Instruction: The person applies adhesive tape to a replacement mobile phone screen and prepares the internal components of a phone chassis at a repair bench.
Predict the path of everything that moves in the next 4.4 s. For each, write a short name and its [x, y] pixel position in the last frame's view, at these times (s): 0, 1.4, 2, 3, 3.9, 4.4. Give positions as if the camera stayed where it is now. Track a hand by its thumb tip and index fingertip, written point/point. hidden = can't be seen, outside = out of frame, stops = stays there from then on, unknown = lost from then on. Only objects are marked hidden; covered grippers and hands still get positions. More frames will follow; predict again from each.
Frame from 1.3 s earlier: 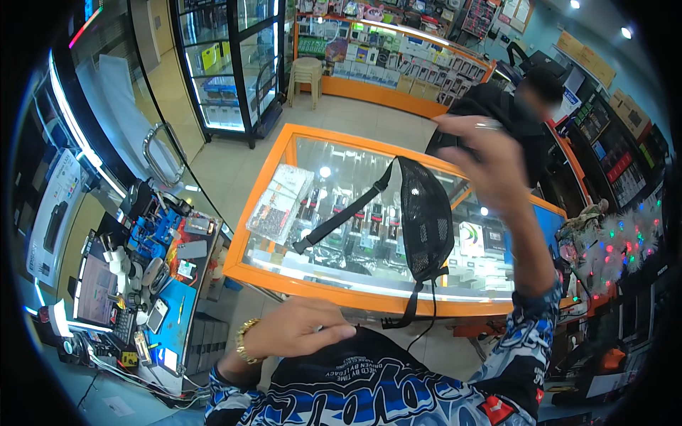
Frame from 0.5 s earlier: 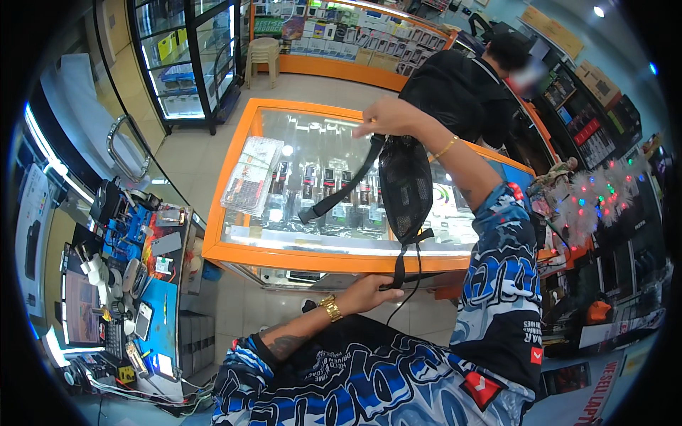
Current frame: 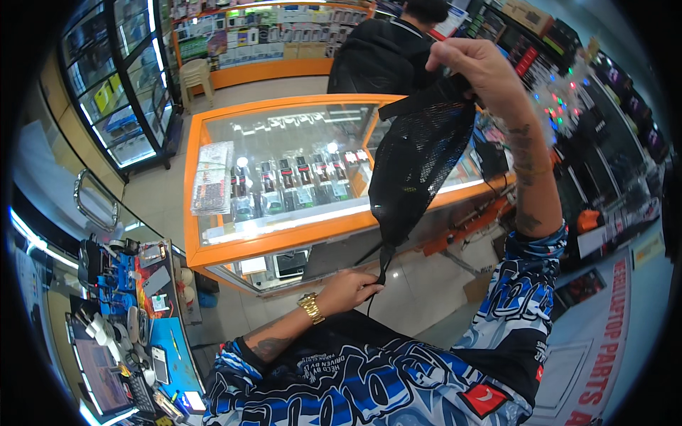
black mesh waist bag: [420, 160] [388, 285] hidden hidden hidden hidden
left hand: [379, 290]/[375, 286] [277, 406]/[279, 407] outside/[337, 425] [342, 393]/[331, 394] [297, 411]/[288, 412] [302, 410]/[293, 409]
right hand: [433, 49]/[433, 73] [348, 319]/[348, 283] [323, 303]/[312, 285] [293, 329]/[280, 324] [284, 396]/[279, 402] [298, 401]/[292, 400]

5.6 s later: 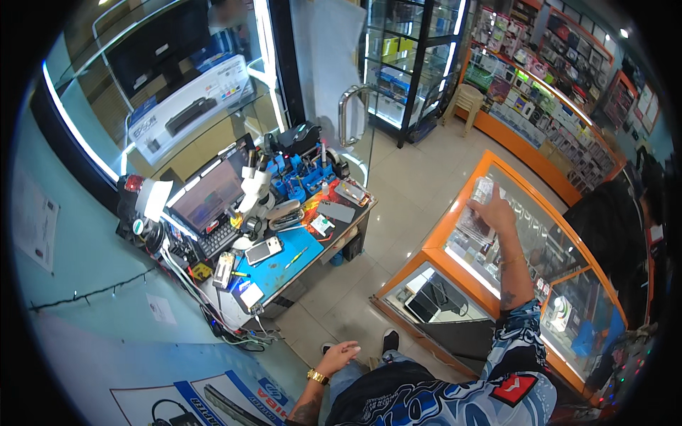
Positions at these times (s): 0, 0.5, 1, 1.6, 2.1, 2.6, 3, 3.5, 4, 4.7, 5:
stack of bubble-wrapped screen packets: [480, 204] [486, 188] [315, 302] [320, 281] [317, 277] [314, 317] [315, 327] [317, 324] [315, 323] [328, 335] [321, 337]
green rubber band: hidden hidden hidden hidden [314, 276] [312, 315] [313, 324] [315, 321] [311, 321] [327, 308] [319, 305]
left hand: [358, 349]/[358, 345] [331, 353]/[332, 352] [362, 357]/[359, 360] [343, 339]/[341, 341] [339, 319]/[341, 319] [317, 323]/[311, 313] [320, 333]/[311, 322] [321, 330]/[314, 320] [321, 331]/[311, 318] [322, 341]/[323, 328] [312, 343]/[317, 330]
right hand: [470, 205]/[501, 187] [492, 187]/[506, 164] [319, 304]/[312, 286] [324, 274]/[319, 266] [320, 267]/[317, 257] [319, 311]/[317, 294] [321, 324]/[319, 321] [322, 323]/[320, 318] [322, 321]/[319, 318] [327, 302]/[321, 296] [318, 293]/[314, 292]

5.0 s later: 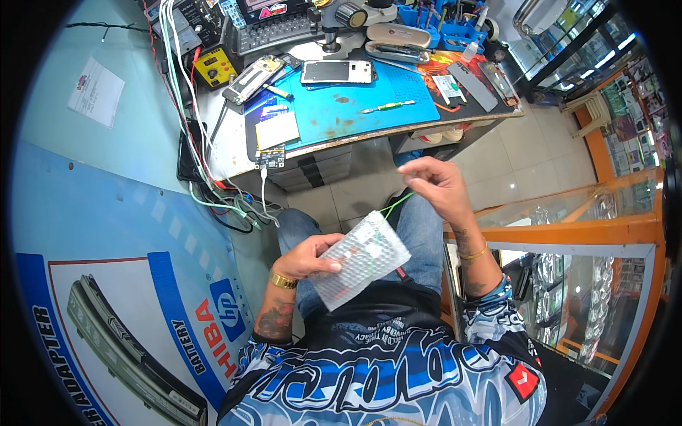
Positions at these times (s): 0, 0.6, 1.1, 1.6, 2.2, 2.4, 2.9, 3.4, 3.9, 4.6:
stack of bubble-wrapped screen packets: [358, 260] [327, 230] [379, 231] [398, 221] [396, 220] [408, 215] [409, 216] [407, 220] [410, 234] [408, 231]
bubble-wrapped packet with purple mark: hidden hidden hidden hidden [355, 226] [354, 222] [356, 221] [358, 225] [370, 236] [368, 230]
green rubber band: [396, 203] [424, 251] [411, 246] [425, 236] [420, 233] [433, 228] [432, 229] [431, 235] [432, 249] [427, 251]
left hand: [340, 267]/[357, 245] [317, 244]/[324, 222] [364, 230]/[366, 218] [339, 229]/[344, 212] [349, 229]/[355, 216] [339, 223]/[350, 211] [337, 221]/[349, 209] [358, 232]/[356, 212] [366, 240]/[362, 221] [364, 231]/[372, 225]
right hand: [407, 182]/[400, 175] [412, 242]/[405, 237] [395, 241]/[396, 228] [412, 227]/[410, 220] [407, 226]/[402, 213] [421, 218]/[415, 206] [421, 220]/[414, 207] [419, 225]/[413, 211] [421, 238]/[414, 224] [420, 237]/[413, 221]

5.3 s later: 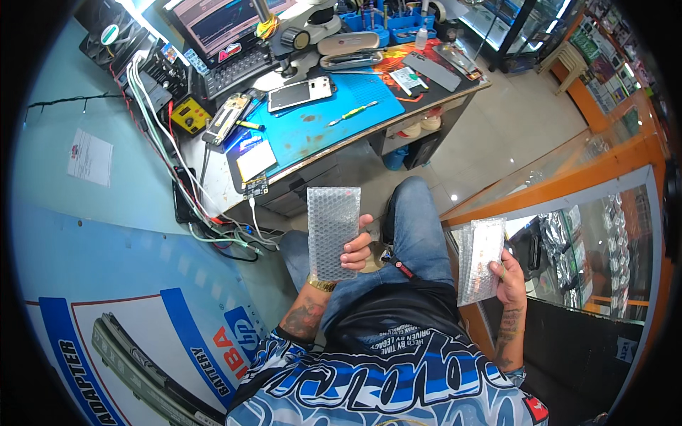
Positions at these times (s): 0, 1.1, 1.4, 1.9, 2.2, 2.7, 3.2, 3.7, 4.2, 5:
stack of bubble-wrapped screen packets: [480, 261] [397, 234] [392, 233] [382, 238] [385, 239] [388, 235] [385, 233] [386, 233] [384, 233] [405, 249]
bubble-wrapped packet with purple mark: [334, 233] [340, 230] [354, 239] hidden hidden hidden hidden hidden hidden hidden
green rubber band: hidden [425, 241] [421, 241] [417, 242] [421, 241] [436, 237] [437, 237] [436, 241] [434, 242] [425, 269]
left hand: [335, 223]/[372, 217] [324, 230]/[324, 221] [344, 238]/[345, 227] [357, 245]/[353, 230] [362, 245]/[360, 233] [352, 241]/[349, 228] [346, 241]/[343, 227] [344, 241]/[341, 227] [344, 241]/[341, 227] [396, 254]/[390, 230]
right hand: [492, 265]/[487, 246] [413, 235]/[402, 219] [408, 233]/[400, 218] [406, 234]/[398, 226] [410, 234]/[402, 225] [426, 230]/[416, 218] [426, 230]/[416, 216] [424, 233]/[414, 216] [423, 233]/[412, 217] [417, 260]/[415, 235]

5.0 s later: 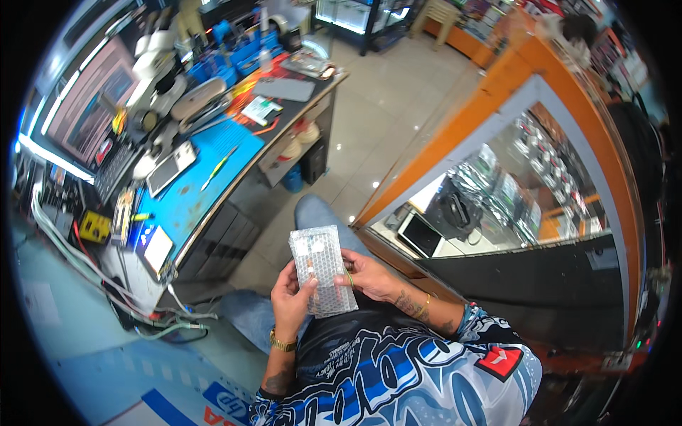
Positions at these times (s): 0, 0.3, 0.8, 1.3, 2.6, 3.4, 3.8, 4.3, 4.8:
stack of bubble-wrapped screen packets: [322, 271] [376, 269] [427, 209] [434, 194] hidden hidden hidden hidden hidden
bubble wrap sleeve with white label: hidden hidden [329, 272] [289, 271] [295, 261] [243, 235] [268, 282] [258, 263] [227, 245]
replacement phone screen: hidden hidden hidden hidden hidden hidden hidden [239, 219] [235, 184]
green rubber band: [350, 280] [400, 283] hidden hidden hidden hidden hidden hidden hidden
left hand: [315, 279]/[300, 259] [351, 272]/[347, 265] [319, 276]/[324, 262] [279, 281]/[281, 266] [281, 275]/[278, 261] [234, 254]/[226, 241] [258, 295]/[246, 277] [256, 295]/[242, 270] [222, 264]/[222, 251]
right hand: [335, 277]/[327, 253] [391, 280]/[387, 257] [434, 217]/[437, 202] [441, 198]/[451, 192] [330, 258]/[320, 236] [259, 207]/[247, 211] [272, 261]/[273, 262] [233, 186]/[237, 193] [223, 140]/[223, 148]

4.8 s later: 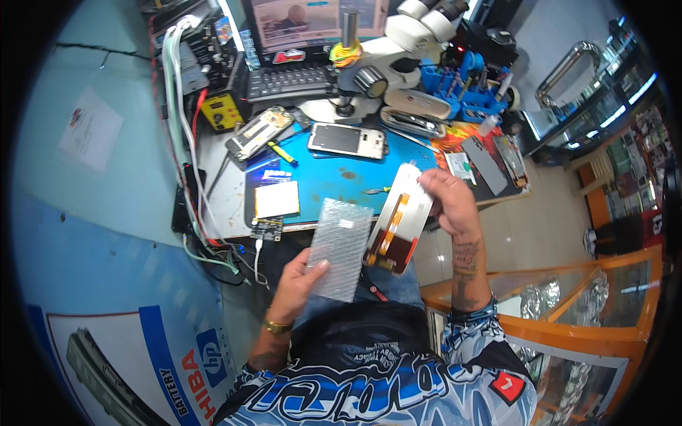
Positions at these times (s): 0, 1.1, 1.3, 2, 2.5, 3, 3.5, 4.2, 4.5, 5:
bubble wrap sleeve with white label: [339, 249] [338, 214] [339, 203] [338, 205] [335, 206] stops
replacement phone screen: [400, 217] [347, 206] [348, 195] [347, 197] stops
small black circuit board: [266, 229] [269, 230] [270, 228] [242, 231] [239, 232] stops
flat silver battery: [277, 199] [277, 199] [279, 199] [249, 202] [244, 203] stops
green and yellow craft knife: [377, 191] [377, 191] [377, 191] [377, 191] [377, 191] [377, 191] [391, 191] [424, 182] [418, 178] [423, 186]
left hand: [327, 266]/[333, 253] [287, 235]/[243, 209] [284, 233]/[249, 213] [256, 235]/[229, 225] [253, 237]/[225, 226] [251, 236]/[223, 225] [251, 235]/[222, 225] [253, 236]/[222, 226] [258, 236]/[227, 224] [346, 247]/[331, 224]
right hand: [425, 175]/[416, 179] [358, 199]/[354, 176] [358, 190]/[356, 163] [357, 192]/[359, 160] [352, 202]/[362, 176] [355, 201]/[361, 180] [409, 193]/[403, 181] [434, 194]/[434, 173] [420, 199]/[420, 179] [365, 216]/[358, 195]

